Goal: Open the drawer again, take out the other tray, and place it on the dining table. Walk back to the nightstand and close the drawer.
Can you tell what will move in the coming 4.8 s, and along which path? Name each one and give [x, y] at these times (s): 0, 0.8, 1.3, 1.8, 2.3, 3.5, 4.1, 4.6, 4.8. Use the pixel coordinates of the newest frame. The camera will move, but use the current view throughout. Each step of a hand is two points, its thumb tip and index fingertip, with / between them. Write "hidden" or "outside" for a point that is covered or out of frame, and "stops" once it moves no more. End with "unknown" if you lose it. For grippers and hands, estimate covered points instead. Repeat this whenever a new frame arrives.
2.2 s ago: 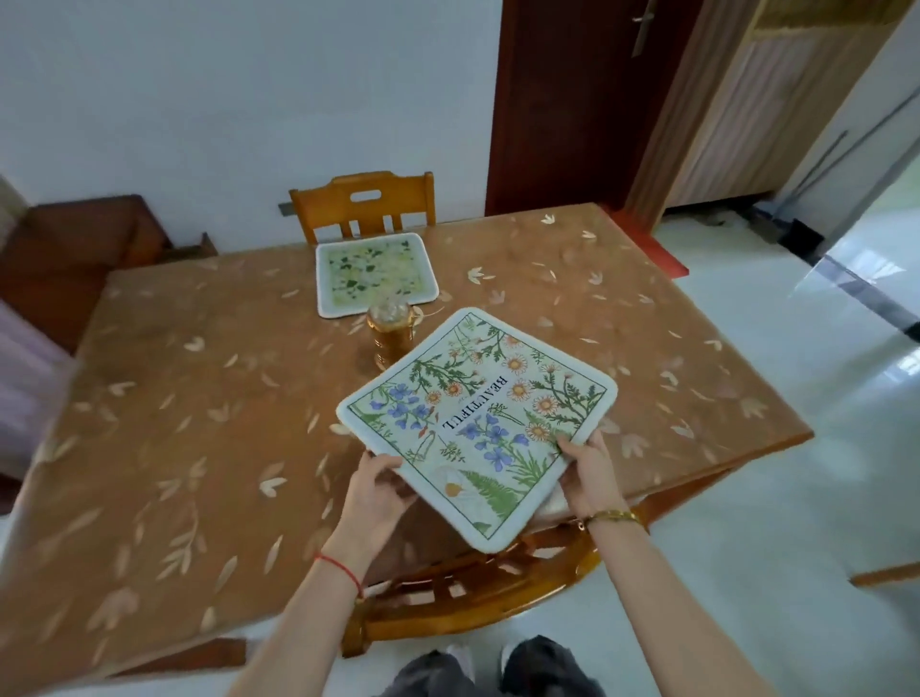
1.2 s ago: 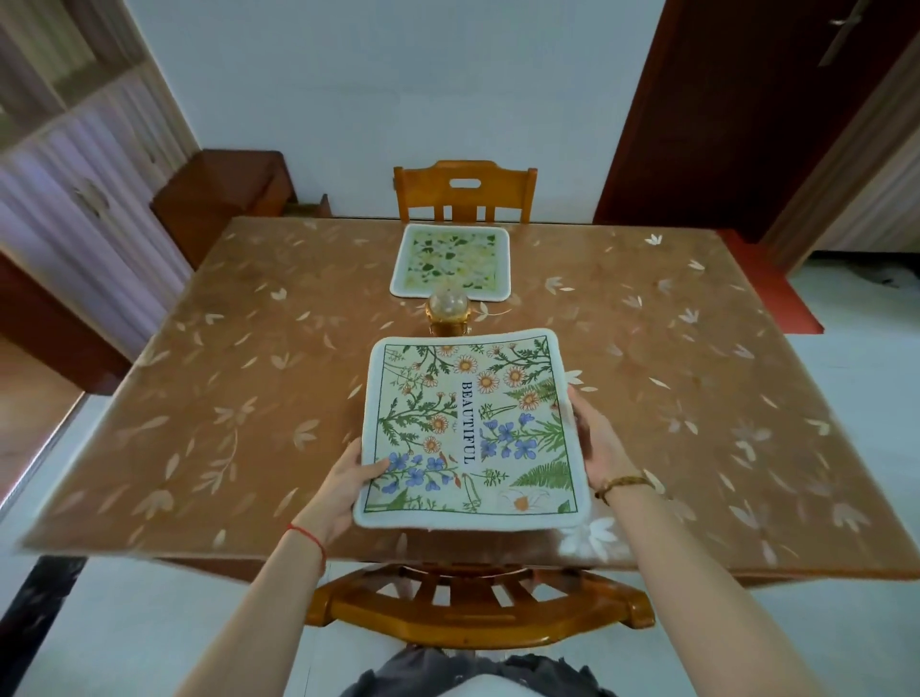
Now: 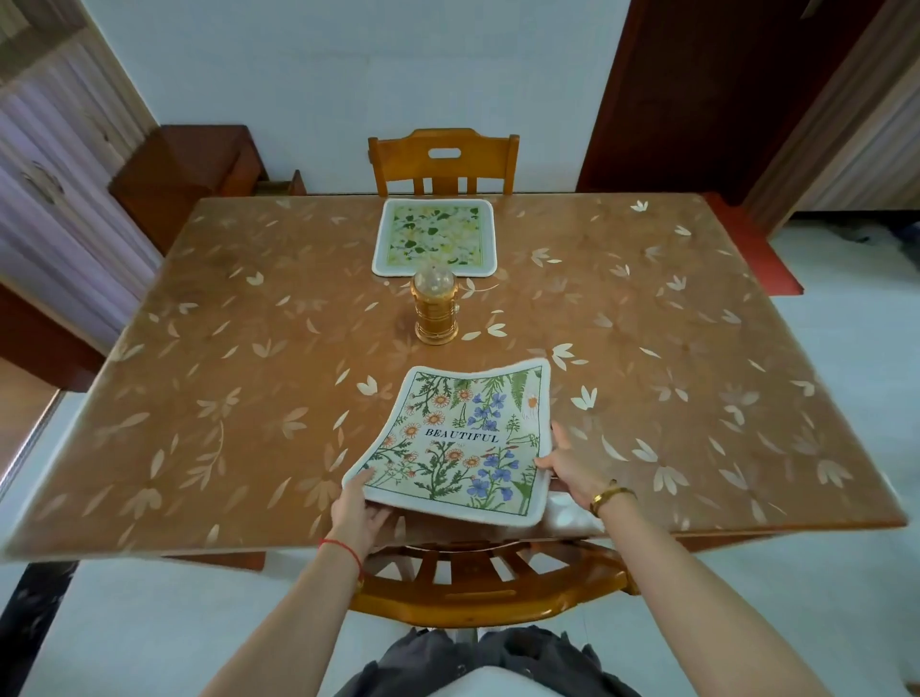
left hand: [380, 475]/[378, 479] [389, 506]/[386, 498] [390, 487]/[386, 489] [375, 491]/[366, 491] [398, 414]/[388, 394] [406, 436]/[387, 401] [409, 507]/[390, 459] [389, 484]/[379, 450] [400, 472]/[401, 449]
right hand: [537, 464]/[534, 421] [553, 454]/[557, 425] [550, 448]/[550, 425] [537, 454]/[540, 433] [521, 390]/[526, 369] [514, 416]/[530, 391] [505, 501]/[526, 448] [534, 465]/[534, 466] [535, 457]/[531, 455]

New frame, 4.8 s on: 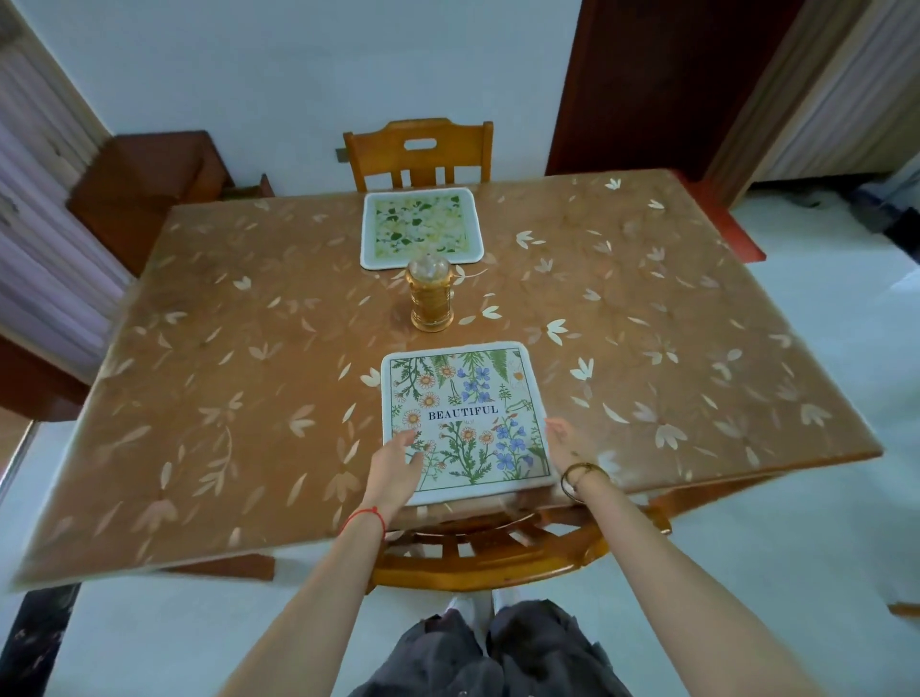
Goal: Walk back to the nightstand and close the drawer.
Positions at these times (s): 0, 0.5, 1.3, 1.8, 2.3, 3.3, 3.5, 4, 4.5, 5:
left hand: [418, 452]/[416, 431] [562, 432]/[570, 412] outside outside outside outside [901, 91]/[897, 84] [826, 47]/[822, 41] [778, 23]/[771, 19] [710, 22]/[700, 21]
right hand: [546, 424]/[540, 424] [716, 475]/[698, 462] outside outside outside outside outside [883, 42]/[870, 42] [806, 9]/[791, 16] [720, 8]/[711, 13]

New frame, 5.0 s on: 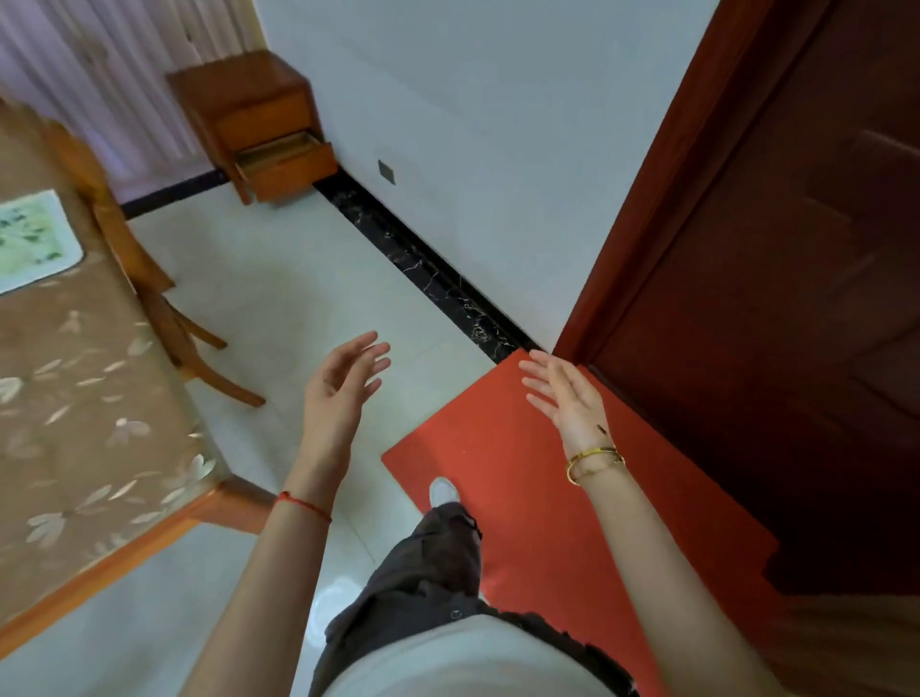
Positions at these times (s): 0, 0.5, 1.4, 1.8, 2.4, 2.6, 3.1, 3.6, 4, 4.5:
left hand: [368, 355]/[377, 338] [346, 208]/[349, 198] [292, 65]/[291, 61] [252, 34]/[252, 32] outside outside [233, 49]/[236, 52] [264, 143]/[268, 143] [279, 170]/[276, 174] [276, 166]/[268, 160]
right hand: [550, 363]/[529, 355] [481, 203]/[465, 207] [385, 57]/[374, 63] [333, 26]/[325, 37] outside outside [290, 40]/[289, 51] [314, 131]/[319, 140] [321, 155]/[322, 160] [316, 147]/[318, 153]

